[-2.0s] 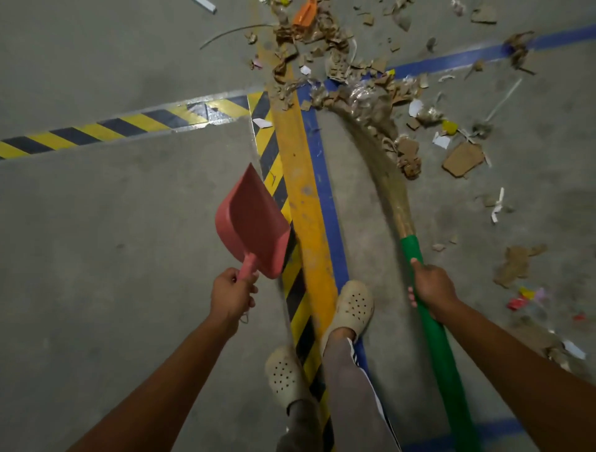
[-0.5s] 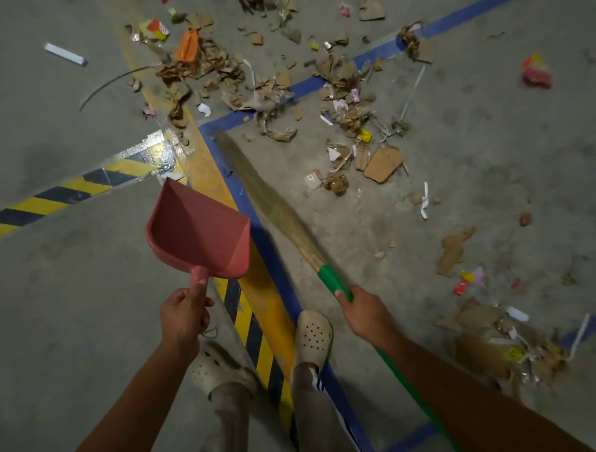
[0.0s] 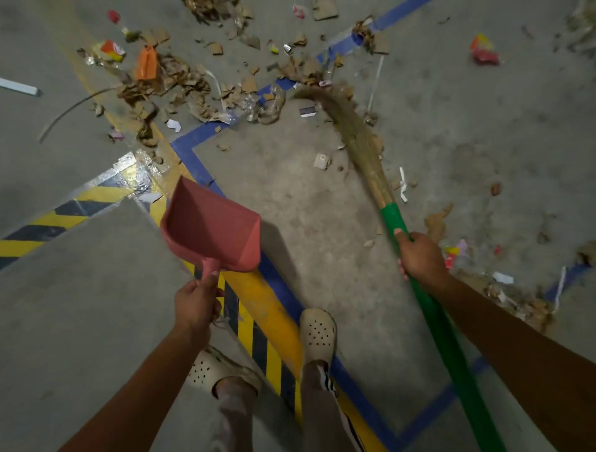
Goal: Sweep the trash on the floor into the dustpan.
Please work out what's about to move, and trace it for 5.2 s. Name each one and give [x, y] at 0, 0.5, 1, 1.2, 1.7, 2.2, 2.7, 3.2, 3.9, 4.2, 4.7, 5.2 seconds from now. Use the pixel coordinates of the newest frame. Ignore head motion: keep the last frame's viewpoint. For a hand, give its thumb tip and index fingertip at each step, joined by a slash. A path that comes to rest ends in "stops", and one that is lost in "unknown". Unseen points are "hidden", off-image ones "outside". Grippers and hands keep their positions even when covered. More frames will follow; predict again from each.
pink plastic dustpan: [212, 229] [129, 267] [43, 263] outside [15, 285] outside [13, 180] [42, 116] [130, 120] [174, 98] [224, 132] [221, 103]
grass broom with green handle: [392, 214] [254, 268] [257, 206] [180, 216] [192, 232] [163, 143] [206, 160] [228, 144] [309, 154] [318, 174] [374, 235] [347, 192]
pile of cardboard scraps and wrappers: [321, 93] [323, 74] [323, 74] [323, 74] [323, 74] [323, 74] [323, 74] [308, 55] [325, 59] [342, 35] [353, 24] outside
left hand: [215, 273]/[213, 286] [138, 315]/[139, 328] [62, 308]/[64, 328] [16, 343]/[19, 360] [29, 334]/[30, 353] [1, 256]/[3, 269] [15, 232]/[14, 243] [30, 169]/[23, 180] [119, 162]/[113, 179] [162, 136]/[155, 162] [208, 160]/[199, 183] [203, 142]/[195, 160]
right hand: [400, 230]/[400, 252] [263, 283]/[276, 294] [266, 220]/[272, 246] [193, 235]/[211, 258] [196, 238]/[220, 249] [175, 159]/[188, 180] [211, 165]/[227, 188] [231, 165]/[228, 190] [309, 163]/[301, 187] [319, 192]/[317, 219] [375, 241]/[365, 269] [345, 206]/[339, 234]

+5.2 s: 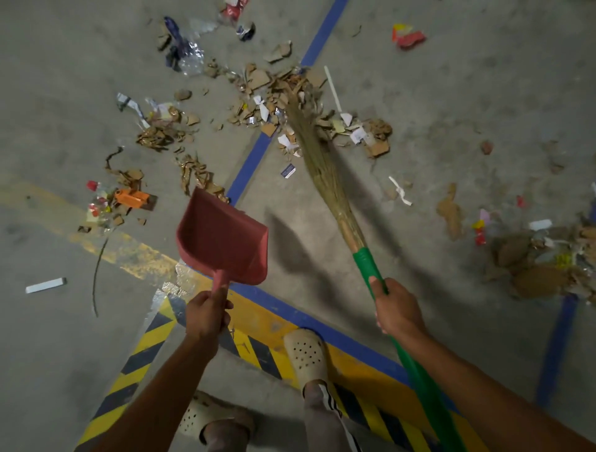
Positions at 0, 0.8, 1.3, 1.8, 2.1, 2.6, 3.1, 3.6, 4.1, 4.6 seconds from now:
pink plastic dustpan: [223, 240] [113, 310] [52, 333] outside outside outside outside outside outside outside
grass broom with green handle: [364, 259] [275, 240] [175, 296] [136, 310] [138, 263] [32, 357] [123, 266] [22, 295] outside [7, 346]
left hand: [225, 282]/[226, 301] [124, 338]/[128, 358] [72, 377]/[75, 389] [10, 440]/[18, 451] outside outside outside outside outside outside
right hand: [370, 275]/[377, 300] [279, 246]/[287, 269] [185, 315]/[204, 329] [145, 312]/[162, 329] [144, 270]/[164, 295] [36, 365]/[73, 361] [123, 272]/[148, 292] [15, 308]/[65, 313] outside [16, 351]/[21, 376]

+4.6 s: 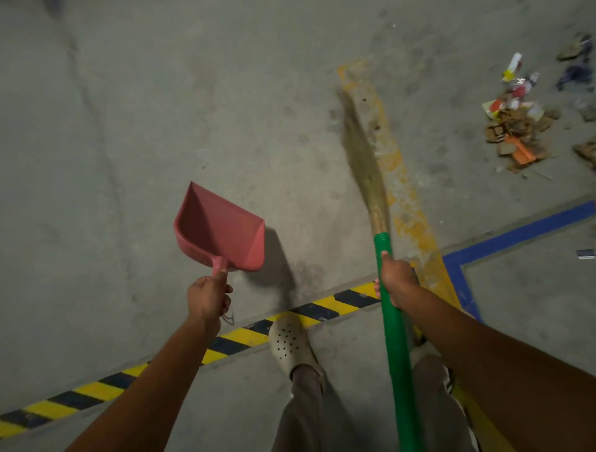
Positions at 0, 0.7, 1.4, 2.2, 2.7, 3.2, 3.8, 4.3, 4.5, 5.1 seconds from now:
pink plastic dustpan: [220, 231] [320, 197] [494, 163] [504, 118] [542, 77] [509, 88] [466, 107] [506, 81] [502, 80] [580, 93]
grass broom with green handle: [382, 242] [435, 248] outside [591, 222] outside outside [563, 179] [579, 165] [557, 181] outside
pile of cardboard scraps and wrappers: [587, 154] [587, 154] [587, 154] [587, 154] outside outside outside outside outside outside
left hand: [224, 266]/[225, 283] [314, 237]/[313, 250] [478, 202]/[474, 213] [487, 149]/[484, 159] [517, 109]/[514, 119] [493, 124]/[490, 134] [457, 138]/[453, 150] [491, 114]/[486, 126] [487, 111]/[481, 122] [556, 120]/[547, 132]
right hand: [386, 252]/[379, 275] [439, 258]/[445, 286] outside outside/[588, 249] outside outside [570, 187]/[565, 211] [591, 178]/[580, 198] [566, 190]/[559, 212] outside

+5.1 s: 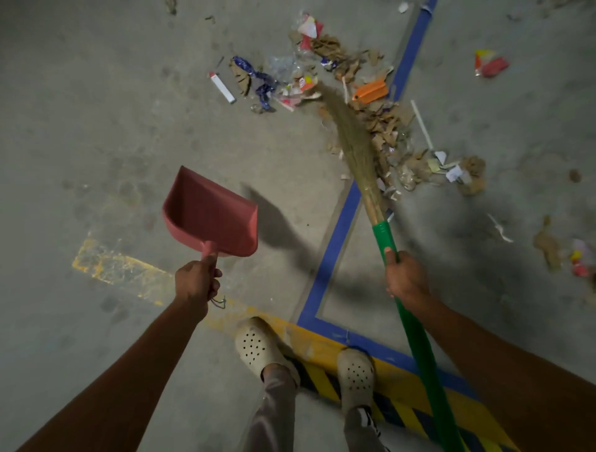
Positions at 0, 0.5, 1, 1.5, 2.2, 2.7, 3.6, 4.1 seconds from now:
pink plastic dustpan: [211, 215] [282, 238] [348, 227] [378, 240] [331, 209] [239, 195] [192, 163] [196, 138]
grass broom with green handle: [383, 233] [419, 280] [477, 269] [504, 292] [467, 245] [383, 252] [318, 164] [302, 155]
pile of cardboard scraps and wrappers: [377, 126] [403, 138] [444, 117] [450, 129] [375, 100] [369, 95] stops
left hand: [215, 252]/[218, 267] [281, 273]/[283, 287] [346, 260]/[343, 279] [370, 270]/[367, 287] [329, 239]/[323, 259] [240, 225]/[239, 246] [194, 199]/[195, 217] [198, 171]/[199, 183]
right hand: [387, 245]/[390, 269] [427, 288]/[432, 309] [485, 282]/[488, 305] [509, 303]/[506, 328] [476, 262]/[473, 285] [394, 261]/[400, 281] [328, 180]/[335, 200] [307, 162]/[314, 180]

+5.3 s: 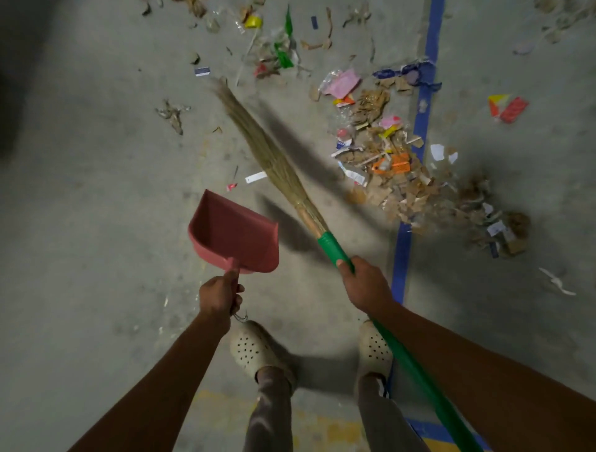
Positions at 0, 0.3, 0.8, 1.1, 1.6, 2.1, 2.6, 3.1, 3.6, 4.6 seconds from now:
pink plastic dustpan: [234, 236] [186, 251] [220, 239] [248, 237] [293, 244] [297, 222] [202, 231] [108, 212] [99, 180] [162, 66]
grass broom with green handle: [329, 244] [276, 256] [363, 235] [356, 263] [453, 266] [419, 248] [316, 241] [252, 179] [200, 181] [273, 100]
pile of cardboard scraps and wrappers: [400, 172] [400, 172] [399, 175] [403, 176] [428, 167] [423, 159] [418, 160] stops
left hand: [238, 261]/[238, 282] [191, 274]/[194, 295] [223, 265]/[224, 283] [250, 262]/[249, 282] [293, 271]/[291, 291] [296, 251]/[294, 273] [205, 256]/[208, 279] [117, 241]/[123, 262] [106, 210]/[111, 225] [164, 93]/[164, 113]
right hand: [340, 260]/[346, 275] [284, 262]/[295, 276] [364, 250]/[360, 268] [363, 277]/[368, 294] [459, 280]/[452, 301] [425, 267]/[422, 287] [324, 250]/[333, 268] [259, 193]/[265, 216] [206, 189]/[218, 202] [275, 115]/[281, 132]

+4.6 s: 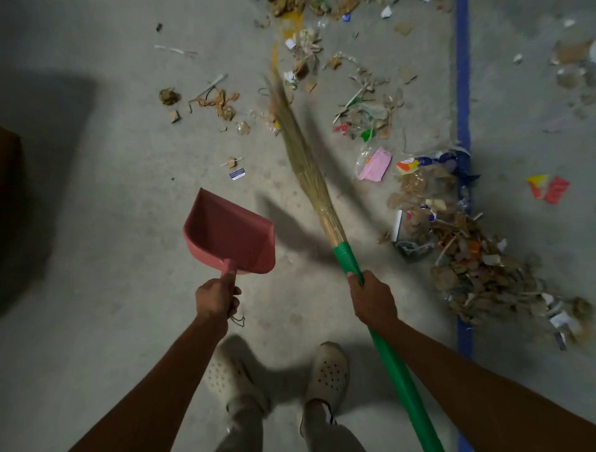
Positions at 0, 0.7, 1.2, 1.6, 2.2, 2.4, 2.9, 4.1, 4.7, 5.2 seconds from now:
pink plastic dustpan: [230, 236] [180, 221] [202, 193] [245, 204] [298, 206] [284, 193] [160, 161] [187, 104] [249, 89] [244, 67]
grass broom with green handle: [345, 253] [279, 234] [327, 234] [342, 267] [433, 266] [404, 253] [269, 184] [320, 147] [345, 177] [351, 120]
pile of cardboard scraps and wrappers: [466, 247] [466, 247] [466, 247] [466, 247] [480, 251] [474, 251] [470, 246] stops
left hand: [234, 265]/[235, 286] [182, 244]/[180, 265] [199, 218]/[195, 238] [240, 226]/[232, 248] [289, 232]/[279, 252] [276, 221]/[267, 241] [161, 186]/[159, 211] [184, 126]/[176, 143] [243, 109]/[231, 123] [237, 87]/[226, 105]
right hand: [350, 272]/[356, 287] [282, 244]/[284, 262] [322, 250]/[318, 267] [340, 276]/[340, 299] [428, 277]/[410, 298] [400, 267]/[386, 288] [268, 202]/[279, 221] [313, 157]/[312, 176] [343, 185]/[341, 205] [346, 133]/[339, 150]

